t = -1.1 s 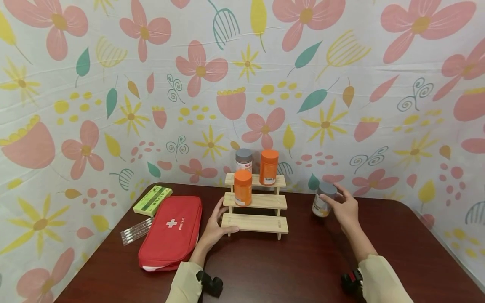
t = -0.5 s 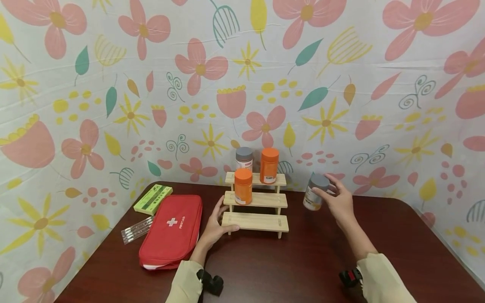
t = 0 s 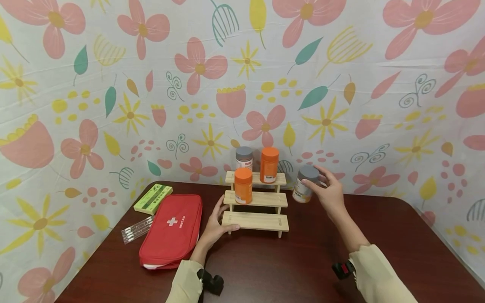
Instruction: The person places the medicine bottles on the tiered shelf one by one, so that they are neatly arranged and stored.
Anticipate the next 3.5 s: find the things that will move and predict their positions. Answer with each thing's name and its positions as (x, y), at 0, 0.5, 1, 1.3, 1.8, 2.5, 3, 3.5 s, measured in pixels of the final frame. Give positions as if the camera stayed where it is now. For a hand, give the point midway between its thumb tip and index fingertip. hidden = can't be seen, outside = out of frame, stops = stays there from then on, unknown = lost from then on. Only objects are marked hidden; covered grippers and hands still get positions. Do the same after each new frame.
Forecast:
white medicine bottle with gray cap: (305, 184) (287, 183) (273, 184) (270, 184) stops
right hand: (317, 172) (298, 171) (281, 172) (279, 173) (277, 175) (278, 173) (281, 178) (304, 187)

